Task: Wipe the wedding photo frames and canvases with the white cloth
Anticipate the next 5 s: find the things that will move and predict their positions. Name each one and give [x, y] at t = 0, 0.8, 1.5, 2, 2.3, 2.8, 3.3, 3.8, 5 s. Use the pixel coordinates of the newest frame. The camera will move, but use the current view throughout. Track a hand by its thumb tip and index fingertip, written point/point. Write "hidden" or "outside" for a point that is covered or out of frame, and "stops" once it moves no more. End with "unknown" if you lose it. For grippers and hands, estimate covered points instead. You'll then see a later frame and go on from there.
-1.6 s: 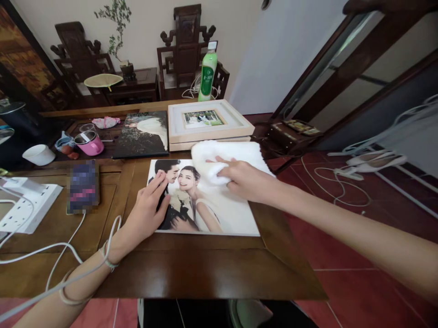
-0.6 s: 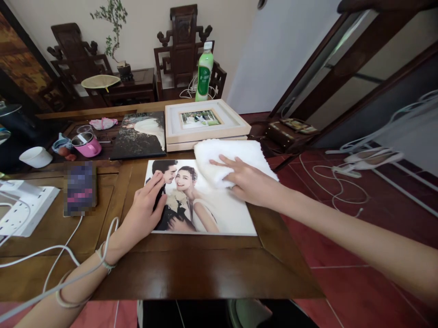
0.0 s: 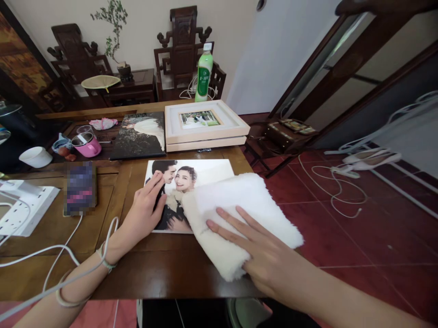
white fluffy cloth: [241, 219] [233, 176] [226, 164] [233, 186] [240, 224] [222, 161] [229, 235] [208, 161] [204, 178]
left hand: [165, 196]/[170, 177] [165, 196]/[169, 177] [166, 196]/[170, 178] [165, 196]/[170, 177] [165, 196]/[170, 178] [165, 196]/[169, 177] [163, 194]/[167, 177] [162, 195]/[166, 175] [158, 189]/[162, 170]
right hand: [242, 255]/[238, 269] [233, 201]/[222, 207] [229, 188]/[215, 193] [234, 214]/[227, 225] [232, 257]/[239, 274] [221, 185]/[207, 186] [209, 269]/[213, 272] [192, 192]/[189, 184] [189, 205]/[185, 206]

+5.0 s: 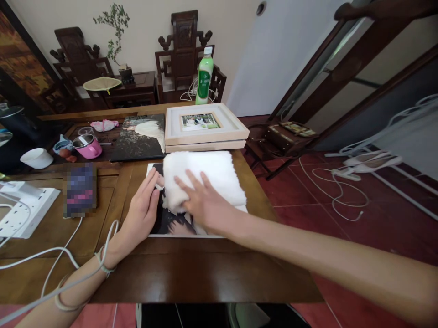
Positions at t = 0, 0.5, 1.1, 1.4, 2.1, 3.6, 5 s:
white fluffy cloth: [204, 180] [223, 218] [171, 165] [206, 163] [240, 232] [231, 169] [223, 189]
left hand: [158, 192]/[162, 173] [163, 196]/[168, 179] [166, 199]/[174, 192] [166, 201]/[171, 183] [166, 197]/[171, 183] [166, 199]/[168, 181] [163, 198]/[167, 179]
right hand: [189, 208]/[186, 208] [221, 253]/[213, 260] [168, 182]/[158, 188] [207, 178]/[197, 186] [241, 269]/[233, 278] [238, 190]/[223, 197] [209, 219]/[205, 221]

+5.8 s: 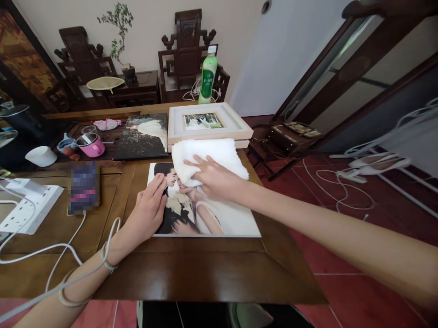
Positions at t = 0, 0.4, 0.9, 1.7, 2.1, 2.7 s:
white fluffy cloth: [209, 162] [220, 222] [223, 178] [221, 187] [197, 169] [246, 210]
left hand: [165, 197]/[170, 179] [164, 197]/[169, 180] [167, 197]/[170, 179] [164, 194]/[171, 183] [165, 195]/[170, 181] [162, 193]/[158, 172]
right hand: [196, 190]/[191, 185] [205, 264]/[203, 264] [212, 205]/[201, 203] [215, 212]/[199, 211] [196, 193]/[178, 187] [241, 244]/[235, 255]

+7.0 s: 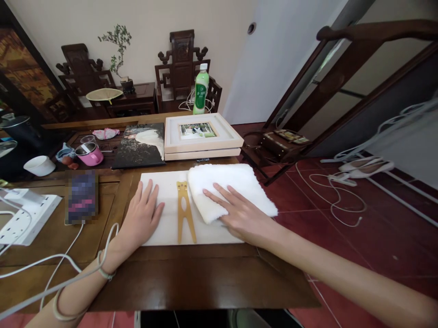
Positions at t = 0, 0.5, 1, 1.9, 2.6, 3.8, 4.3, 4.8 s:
white fluffy cloth: [230, 190] [224, 182] [241, 213] [247, 236] [227, 180] [233, 195] [242, 221] [224, 173]
right hand: [226, 214]/[219, 221] [222, 206]/[213, 211] [246, 243]/[232, 251] [233, 270]/[235, 279] [231, 202]/[217, 208] [236, 223]/[226, 231] [245, 250]/[243, 263] [229, 193]/[214, 197]

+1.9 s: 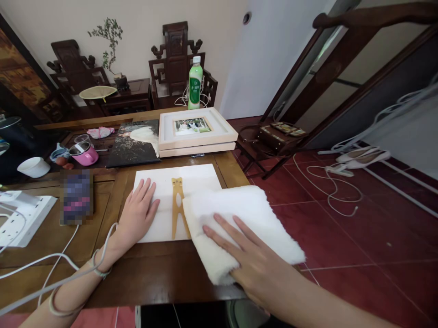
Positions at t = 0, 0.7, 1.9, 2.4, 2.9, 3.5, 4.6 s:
white fluffy cloth: [240, 230] [220, 175] [226, 189] [235, 215] [218, 167] [241, 231] [239, 239]
right hand: [226, 263]/[228, 272] [225, 197]/[211, 203] [229, 217]/[220, 225] [238, 243]/[236, 256] [223, 188]/[208, 192] [247, 259]/[240, 273] [240, 271]/[245, 290]

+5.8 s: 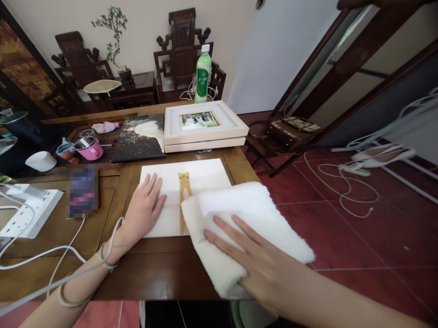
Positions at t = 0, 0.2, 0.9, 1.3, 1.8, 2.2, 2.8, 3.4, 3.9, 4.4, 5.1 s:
white fluffy cloth: [244, 233] [230, 199] [230, 206] [227, 210] [217, 182] [225, 204] [219, 190] [224, 203] [222, 206] [215, 184] [214, 210]
right hand: [229, 270]/[233, 276] [228, 229]/[220, 235] [218, 238]/[216, 242] [222, 241]/[217, 244] [213, 210]/[205, 212] [216, 237]/[214, 239] [216, 220]/[207, 221] [212, 236]/[212, 238] [213, 238]/[205, 236] [208, 215]/[203, 215] [205, 245]/[204, 245]

